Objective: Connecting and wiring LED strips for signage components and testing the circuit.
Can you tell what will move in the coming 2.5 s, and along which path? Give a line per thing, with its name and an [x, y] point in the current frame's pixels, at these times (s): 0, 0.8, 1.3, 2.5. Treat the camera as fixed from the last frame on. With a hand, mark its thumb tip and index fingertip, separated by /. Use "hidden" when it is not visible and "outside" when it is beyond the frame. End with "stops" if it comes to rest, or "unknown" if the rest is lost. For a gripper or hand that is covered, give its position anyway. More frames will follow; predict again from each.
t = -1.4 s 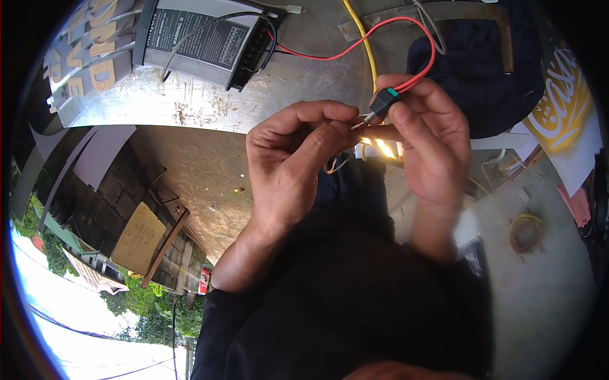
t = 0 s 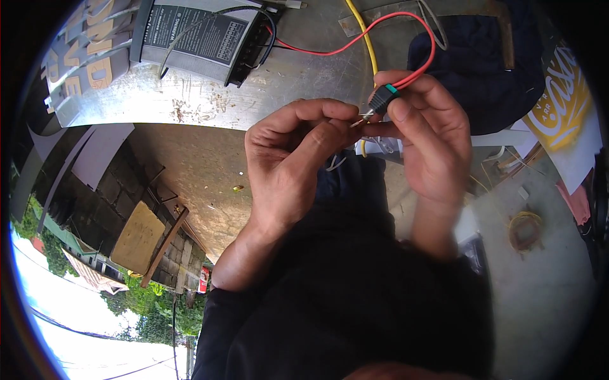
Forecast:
black and green barrel connector with red wires: [383, 98] [381, 100] [379, 101] [397, 94]
thin white LED lead wires: [356, 123] [355, 125] [353, 125] [333, 111]
left hand: [337, 120]/[348, 109] [333, 123]/[348, 110] [332, 122]/[346, 111] [311, 117]/[300, 80]
right hand: [400, 103]/[386, 79] [400, 104]/[387, 79] [399, 104]/[385, 78] [412, 98]/[400, 74]

